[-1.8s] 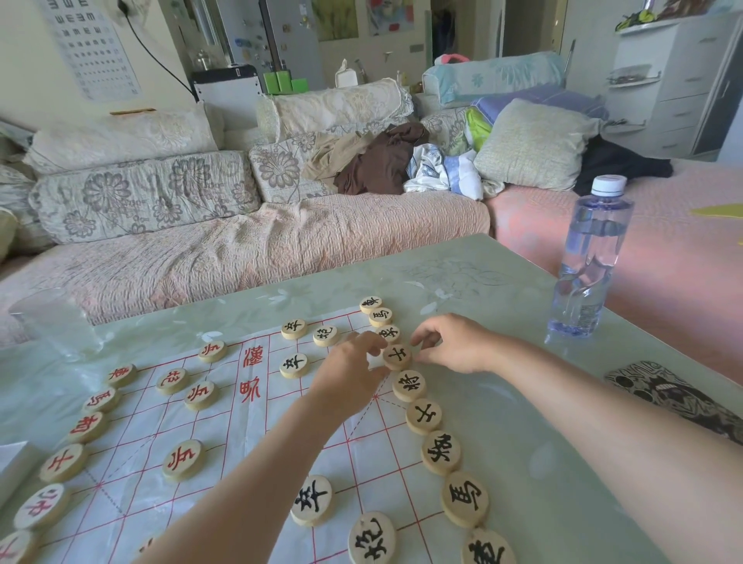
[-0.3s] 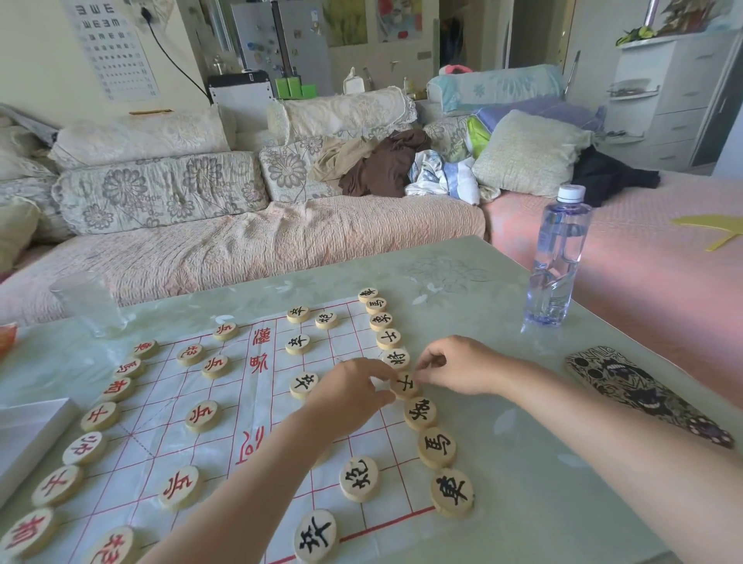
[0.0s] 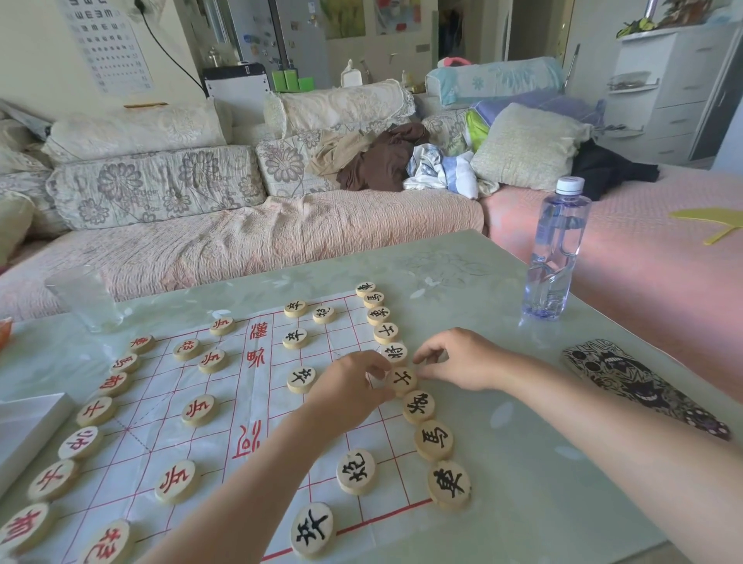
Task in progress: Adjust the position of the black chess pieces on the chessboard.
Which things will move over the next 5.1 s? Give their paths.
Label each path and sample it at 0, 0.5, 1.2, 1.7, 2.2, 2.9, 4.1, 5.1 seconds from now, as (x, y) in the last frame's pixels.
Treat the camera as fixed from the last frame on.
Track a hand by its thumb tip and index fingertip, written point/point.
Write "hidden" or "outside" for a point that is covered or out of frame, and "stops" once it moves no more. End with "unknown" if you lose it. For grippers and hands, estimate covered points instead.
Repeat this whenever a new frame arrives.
left hand: (395, 389)/(390, 369) (400, 385)/(393, 364) (396, 400)/(401, 385) (385, 407)/(398, 387) (400, 411)/(404, 404) (416, 413)/(404, 393) (431, 449)/(421, 426) (439, 491)/(442, 461)
right hand: (413, 371)/(412, 359) (410, 379)/(406, 362) (407, 392)/(425, 381) (404, 418)/(408, 402) (409, 404)/(407, 389) (418, 403)/(407, 395) (440, 437)/(430, 424) (438, 523)/(455, 470)

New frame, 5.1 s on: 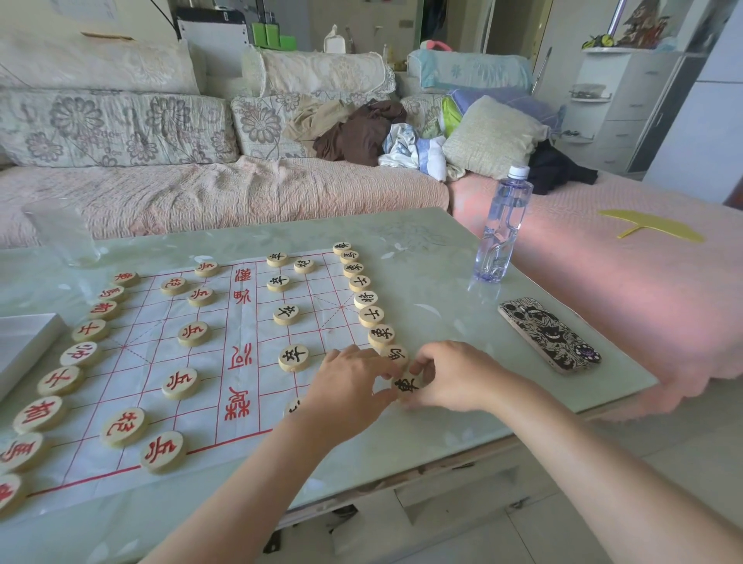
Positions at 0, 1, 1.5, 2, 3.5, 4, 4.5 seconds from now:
left hand: (400, 384)/(403, 366) (322, 372)/(333, 365) (308, 429)/(302, 388) (300, 424)/(298, 389) (273, 362)/(271, 334) (287, 369)/(283, 342) (271, 325)/(273, 308)
right hand: (397, 404)/(411, 375) (380, 368)/(360, 354) (345, 379)/(313, 361) (316, 385)/(324, 379) (284, 364)/(287, 339) (280, 374)/(283, 350) (304, 315)/(298, 298)

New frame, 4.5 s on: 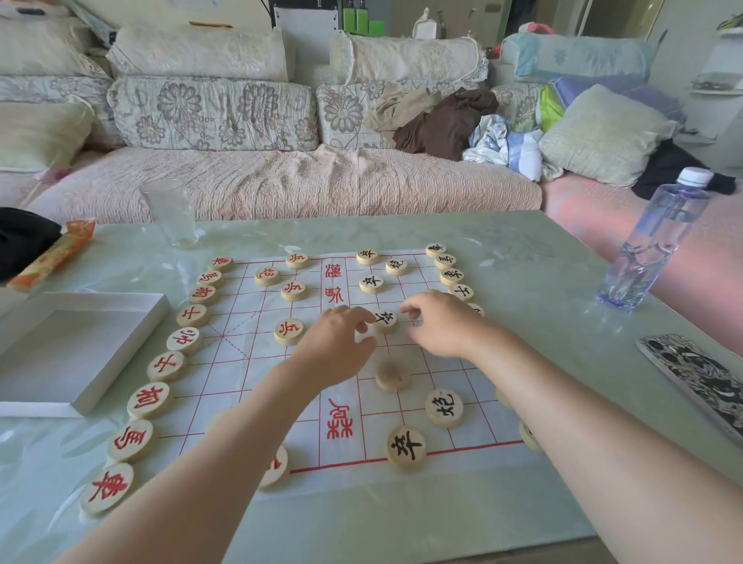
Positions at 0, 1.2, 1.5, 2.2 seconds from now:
left hand: (374, 334)/(375, 314) (363, 320)/(372, 304) (372, 326)/(372, 293) (381, 325)/(372, 307)
right hand: (409, 326)/(400, 305) (406, 319)/(380, 299) (373, 325)/(378, 292) (383, 329)/(380, 310)

